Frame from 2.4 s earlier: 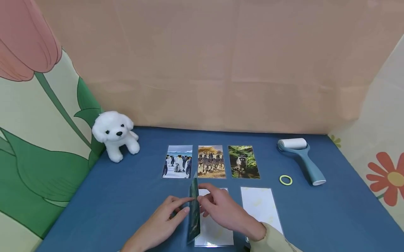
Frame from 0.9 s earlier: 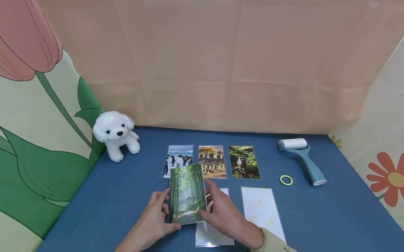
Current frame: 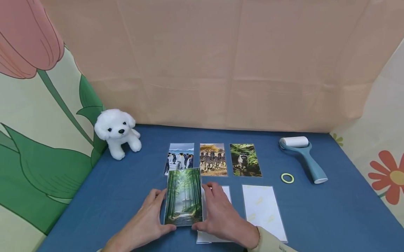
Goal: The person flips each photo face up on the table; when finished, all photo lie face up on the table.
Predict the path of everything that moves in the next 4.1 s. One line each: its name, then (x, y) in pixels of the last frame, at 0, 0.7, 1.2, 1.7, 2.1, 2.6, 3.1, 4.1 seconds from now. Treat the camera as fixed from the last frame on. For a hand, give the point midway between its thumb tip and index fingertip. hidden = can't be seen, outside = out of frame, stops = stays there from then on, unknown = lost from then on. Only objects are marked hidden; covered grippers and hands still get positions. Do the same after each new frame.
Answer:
green forest photo: (184, 197) (176, 205) stops
left hand: (169, 207) (163, 214) (159, 216) (160, 218) (178, 196) (196, 193) (199, 199) (202, 205)
right hand: (194, 204) (185, 215) (182, 217) (182, 217) (199, 201) (221, 199) (228, 206) (226, 213)

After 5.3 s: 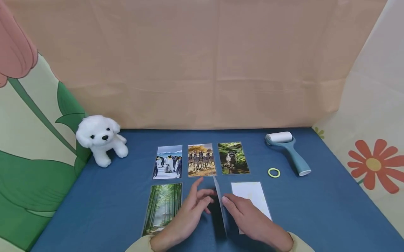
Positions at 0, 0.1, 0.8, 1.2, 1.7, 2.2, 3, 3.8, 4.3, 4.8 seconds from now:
sunset car photo: (220, 206) (221, 206) (225, 203) (223, 197) (219, 192) (214, 191) (209, 199) (207, 205) stops
left hand: (203, 185) (206, 188) (216, 201) (215, 203) (204, 200) (201, 201) (197, 213) (194, 219) (194, 220) (207, 208)
right hand: (217, 199) (219, 196) (226, 189) (230, 184) (230, 184) (223, 196) (219, 210) (216, 218) (216, 218) (225, 206)

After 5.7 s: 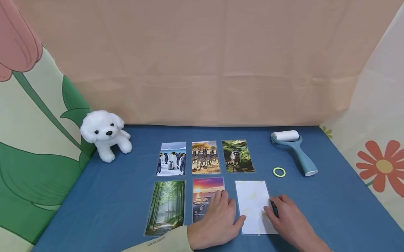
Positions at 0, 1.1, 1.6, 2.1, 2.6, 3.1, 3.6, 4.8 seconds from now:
autumn fox photo: (256, 206) (261, 203) (269, 200) (272, 198) (271, 192) (261, 192) (253, 195) (249, 200)
left hand: (236, 216) (250, 199) (265, 202) (272, 214) (268, 210) (246, 201) (242, 211) (239, 214)
right hand: (265, 206) (261, 200) (266, 194) (271, 189) (283, 184) (275, 185) (262, 199) (259, 209)

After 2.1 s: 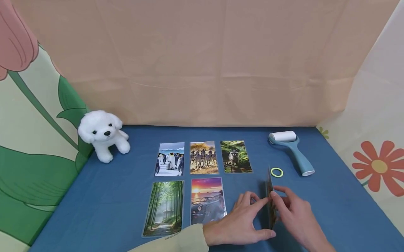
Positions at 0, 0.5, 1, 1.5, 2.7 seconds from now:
autumn fox photo: (270, 198) (268, 192) (259, 192) (251, 195) (247, 199)
left hand: (270, 213) (266, 210) (244, 201) (240, 211) (237, 214)
right hand: (269, 189) (280, 184) (272, 185) (260, 198) (257, 209)

